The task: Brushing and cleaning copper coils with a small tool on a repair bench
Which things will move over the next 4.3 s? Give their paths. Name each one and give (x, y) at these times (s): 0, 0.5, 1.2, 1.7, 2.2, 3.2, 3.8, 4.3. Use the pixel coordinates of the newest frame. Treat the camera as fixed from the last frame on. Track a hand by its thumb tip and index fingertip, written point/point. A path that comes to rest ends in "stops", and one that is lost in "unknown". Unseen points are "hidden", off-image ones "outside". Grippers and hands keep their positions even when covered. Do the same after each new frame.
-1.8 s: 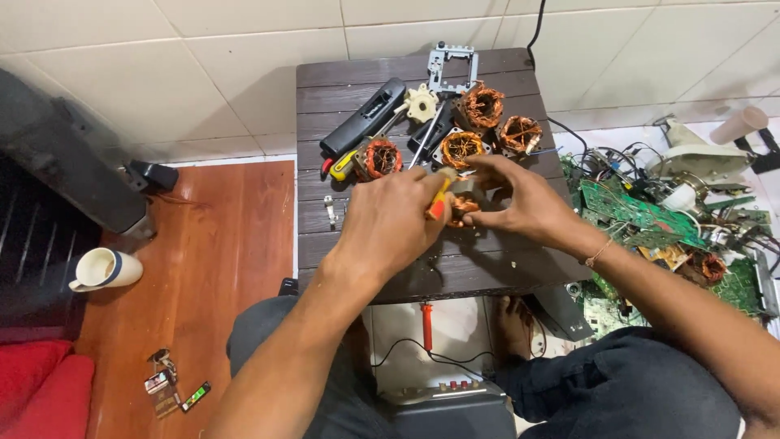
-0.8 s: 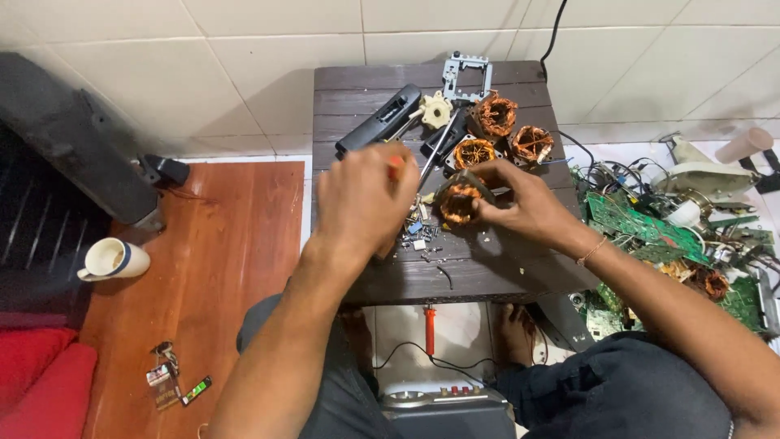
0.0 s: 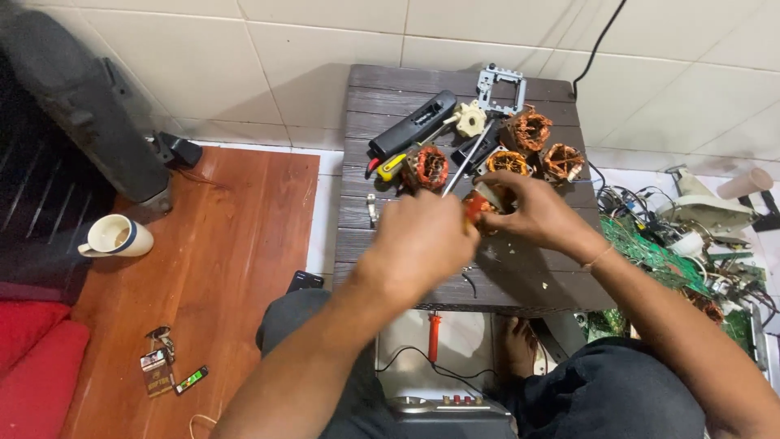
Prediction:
small yellow and orange brush: (473, 210) (505, 272) (460, 279) (447, 276) (476, 281) (527, 242) (509, 229) (505, 238)
copper coil stator with brownish core: (486, 199) (484, 138) (441, 133) stops
copper coil stator with silver core: (507, 166) (507, 166) (503, 169) (501, 171) (496, 174) (510, 237) (505, 231) (504, 231)
left hand: (469, 232)/(449, 237) (482, 289)/(468, 282) (449, 296)/(439, 288) (442, 290)/(441, 285) (473, 295)/(476, 285) (538, 248)/(540, 229) (542, 239)/(533, 242) (502, 245)/(507, 221)
right hand: (482, 221)/(480, 184) (470, 157)/(495, 101) (443, 141)/(444, 113) (506, 163)/(505, 143) (502, 205)/(500, 153) (534, 219)/(514, 202) (527, 257)/(506, 200) (520, 259)/(504, 197)

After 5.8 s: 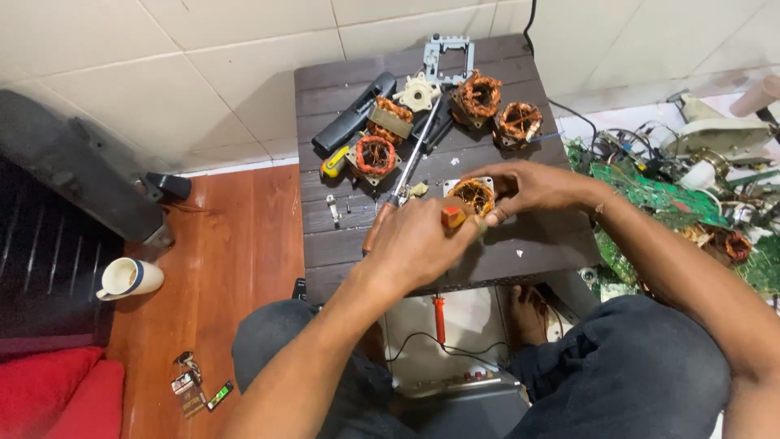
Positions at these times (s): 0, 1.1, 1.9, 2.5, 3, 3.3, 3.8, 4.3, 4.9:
small yellow and orange brush: (453, 216) (455, 232) (440, 199) (448, 190) (432, 189) (451, 188) (437, 191) (443, 194) (449, 228)
left hand: (478, 211)/(465, 239) (447, 244)/(451, 233) (450, 210)/(445, 216) (460, 199)/(458, 194) (444, 200)/(431, 215) (466, 187)/(470, 178) (449, 193)/(451, 187) (453, 198)/(459, 190) (453, 235)/(462, 218)

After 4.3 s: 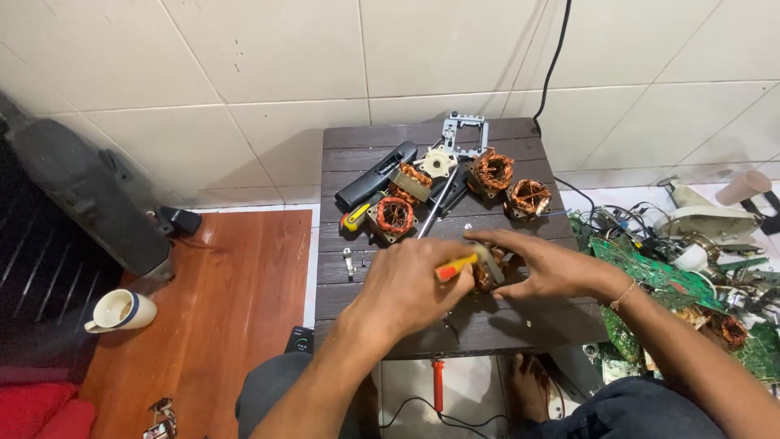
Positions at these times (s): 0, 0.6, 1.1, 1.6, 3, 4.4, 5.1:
small yellow and orange brush: (457, 266) (460, 298) (470, 291) (452, 263) (463, 273) (434, 252) (443, 253)
copper coil stator with silver core: (486, 265) (477, 264) (477, 264) (476, 265) (474, 260) (471, 251) (469, 241)
left hand: (467, 271)/(472, 262) (465, 306)/(473, 289) (480, 299)/(480, 277) (463, 271)/(466, 254) (470, 282)/(478, 280) (440, 246)/(440, 256) (447, 253)/(441, 252)
right hand: (498, 301)/(469, 233) (488, 300)/(459, 232) (492, 295)/(463, 233) (488, 296)/(461, 231) (482, 299)/(459, 220) (472, 279)/(467, 228) (471, 245)/(472, 212)

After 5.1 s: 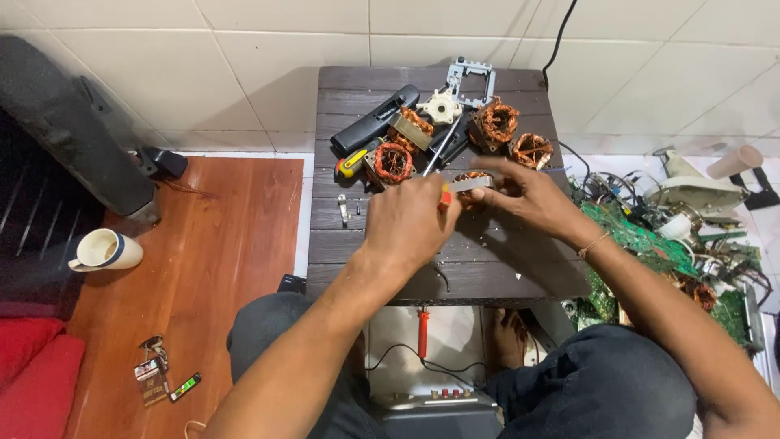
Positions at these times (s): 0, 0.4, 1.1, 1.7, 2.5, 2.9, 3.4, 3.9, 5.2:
small yellow and orange brush: (445, 198) (452, 193) (450, 192) (457, 192) (453, 247) (448, 269) (436, 294) (439, 253) (461, 211)
copper coil stator with silver core: (470, 189) (481, 194) (479, 191) (486, 192) (481, 193) (482, 192) (477, 196) (466, 198) (490, 211)
left hand: (450, 197)/(443, 197) (465, 195)/(457, 194) (455, 198)/(450, 186) (459, 198)/(463, 185) (446, 254)/(443, 245) (438, 274)/(439, 266) (405, 293)/(425, 293) (428, 266)/(437, 239) (477, 214)/(472, 197)
right hand: (473, 192)/(475, 160) (471, 212)/(473, 182) (468, 205)/(478, 193) (478, 197)/(483, 190) (488, 187)/(486, 184) (488, 187)/(484, 174) (485, 202)/(471, 167) (463, 207)/(456, 176) (477, 234)/(468, 200)

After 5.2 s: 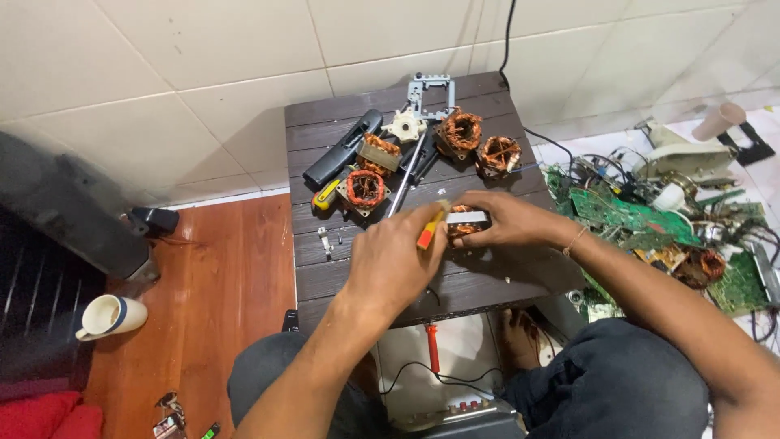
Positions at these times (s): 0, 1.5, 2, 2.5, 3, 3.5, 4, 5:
small yellow and orange brush: (430, 229) (426, 295) (424, 309) (424, 313) stops
left hand: (444, 230)/(440, 213) (422, 302)/(429, 285) (413, 319)/(425, 294) (411, 326)/(427, 296) (410, 327)/(426, 297) (412, 325)/(428, 295) (410, 330)/(427, 298) (409, 324)/(419, 302)

